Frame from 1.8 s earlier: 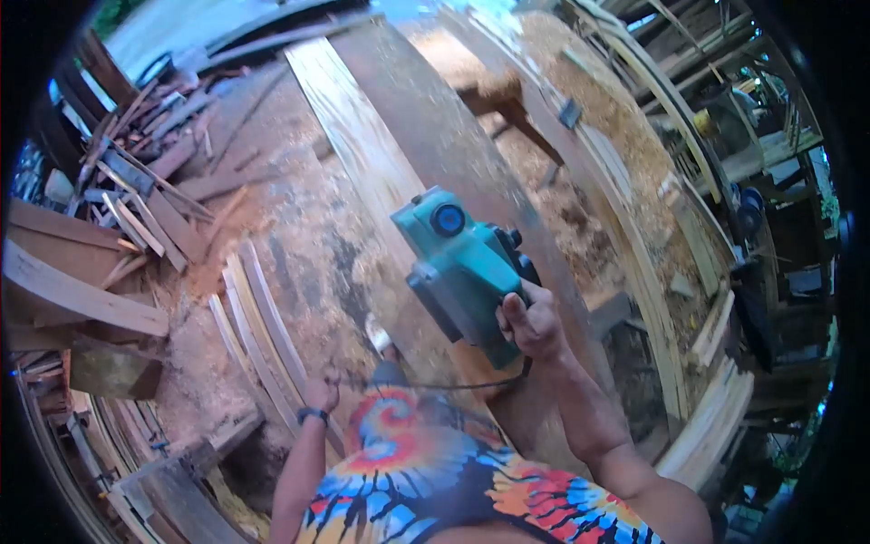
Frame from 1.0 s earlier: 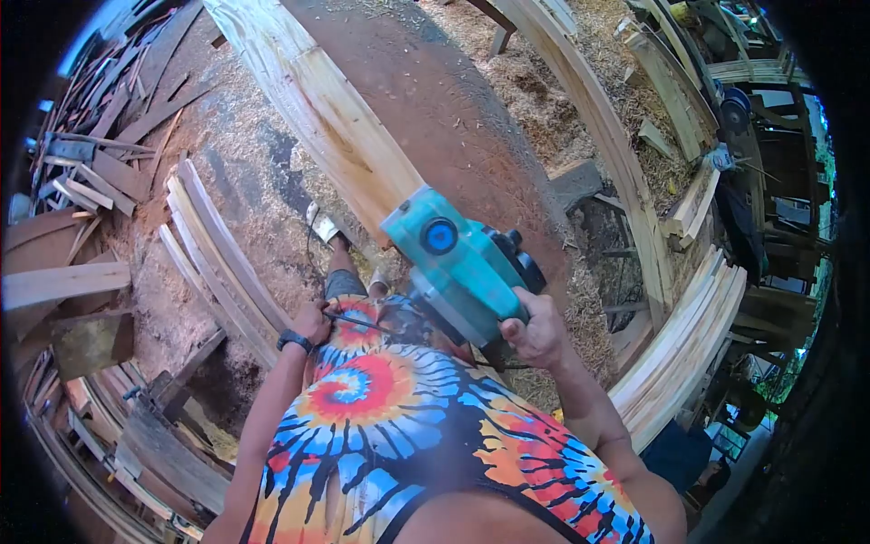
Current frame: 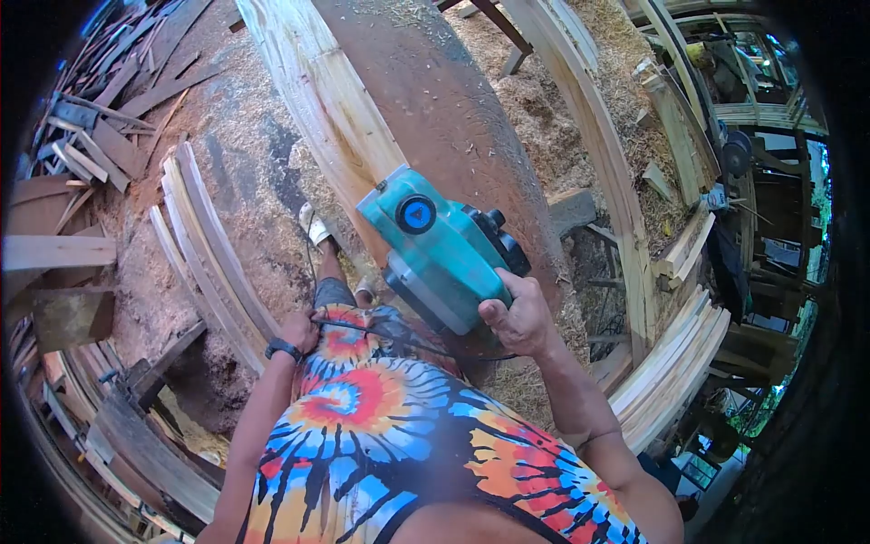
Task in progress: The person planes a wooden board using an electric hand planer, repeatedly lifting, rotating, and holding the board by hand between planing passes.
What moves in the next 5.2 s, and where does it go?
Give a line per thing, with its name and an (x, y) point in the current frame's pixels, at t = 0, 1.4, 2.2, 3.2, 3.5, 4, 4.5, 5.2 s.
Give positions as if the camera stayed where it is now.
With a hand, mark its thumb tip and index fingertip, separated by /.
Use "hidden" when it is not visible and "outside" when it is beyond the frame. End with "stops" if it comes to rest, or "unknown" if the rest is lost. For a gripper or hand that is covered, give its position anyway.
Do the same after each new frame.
teal electric hand planer: (440, 252) (455, 276) (416, 203) (328, 59) (306, 20) outside outside outside
left hand: (322, 312)/(317, 314) (327, 294)/(325, 296) (313, 243)/(314, 246) (311, 169)/(314, 158) (300, 140)/(296, 127) (298, 112)/(284, 90) (304, 122)/(287, 105) (297, 124)/(285, 123)
right hand: (478, 308)/(480, 293) (481, 342)/(495, 323) (431, 258)/(455, 255) (308, 41)/(342, 71) (283, 3)/(318, 32) outside unknown

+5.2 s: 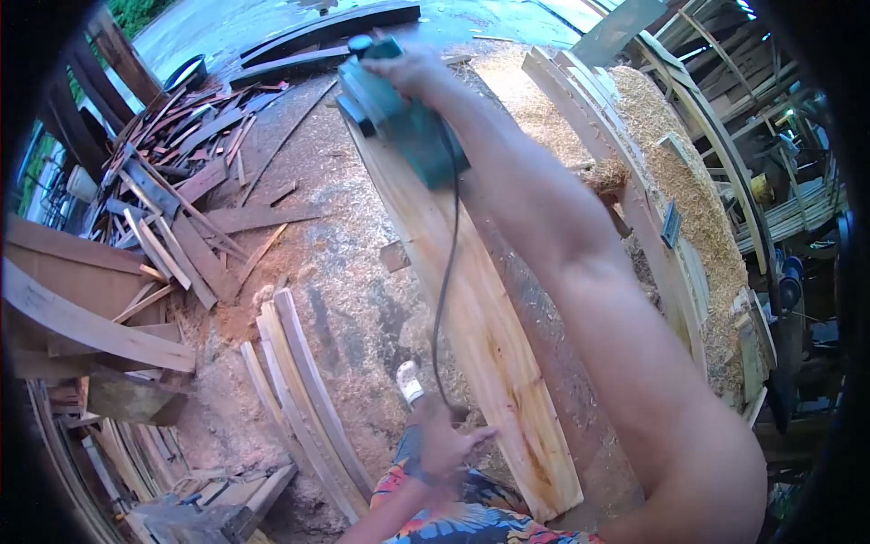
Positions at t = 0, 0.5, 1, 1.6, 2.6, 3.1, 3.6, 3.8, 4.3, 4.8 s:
teal electric hand planer: (394, 112) (550, 463) (569, 540) (564, 530) (503, 400) (430, 246) (373, 119) (364, 96) (503, 356) (628, 526)
long pale wooden board: (449, 279) (449, 279) (449, 279) (449, 279) (449, 279) (449, 279) (449, 279) (449, 279) (449, 279) (483, 313)
left hand: (486, 427)/(465, 410) (397, 470)/(387, 476) (460, 514)/(447, 512) (452, 507)/(438, 508) (500, 455)/(491, 447) (494, 433)/(474, 429) (495, 436)/(472, 414) (496, 435)/(465, 406) (452, 479)/(451, 478) (542, 499)/(533, 493)
right hand: (366, 68)/(387, 74) (556, 494)/(566, 471) outside outside (506, 412)/(512, 387) (424, 235)/(441, 215) (353, 90)/(376, 90) (338, 69)/(367, 71) (514, 368)/(517, 330) (630, 534)/(637, 527)

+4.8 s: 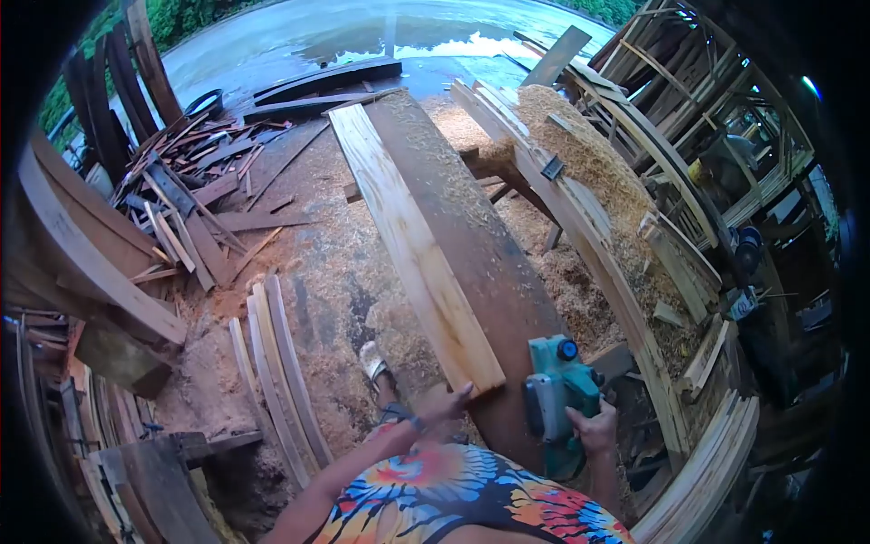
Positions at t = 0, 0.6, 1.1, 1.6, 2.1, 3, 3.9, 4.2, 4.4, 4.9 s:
teal electric hand planer: (561, 397) (577, 413) stops
long pale wooden board: (415, 245) (412, 236) (384, 185) (358, 178) (349, 177) (389, 171) (453, 153) (452, 152) (445, 155) (375, 173)
left hand: (467, 385)/(463, 393) (420, 356)/(449, 324) (424, 273)/(503, 248) (404, 263)/(498, 258) (396, 263)/(477, 231) (434, 248)/(514, 249) (453, 180)/(568, 200) (445, 178)/(562, 211) (432, 185)/(555, 218) (319, 235)/(485, 224)
right hand: (568, 408)/(575, 402) (580, 430)/(584, 423) stops

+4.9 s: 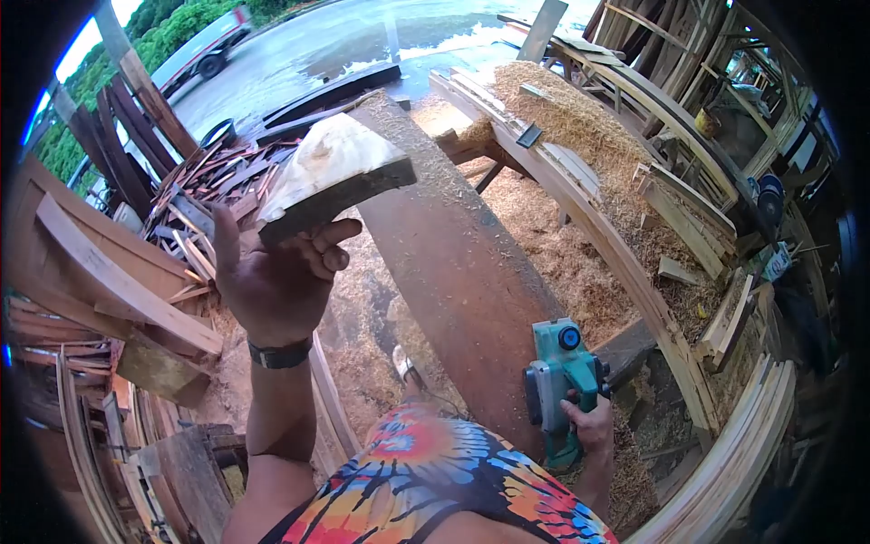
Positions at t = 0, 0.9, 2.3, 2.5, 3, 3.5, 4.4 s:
long pale wooden board: (337, 170) (300, 185) (379, 249) (393, 260) (375, 248) (370, 240) (400, 247)
left hand: (210, 212)/(313, 181) (183, 236)/(267, 203) (399, 312)/(401, 315) (419, 332)/(418, 334) (408, 303)/(441, 306) (430, 293)/(419, 275) (395, 212)/(389, 226)
right hand: (564, 405)/(572, 397) (565, 403)/(572, 397) (567, 401)/(575, 394) (571, 398)/(586, 384) (433, 392)/(447, 354) (445, 368)/(447, 332) (580, 397)/(588, 391)

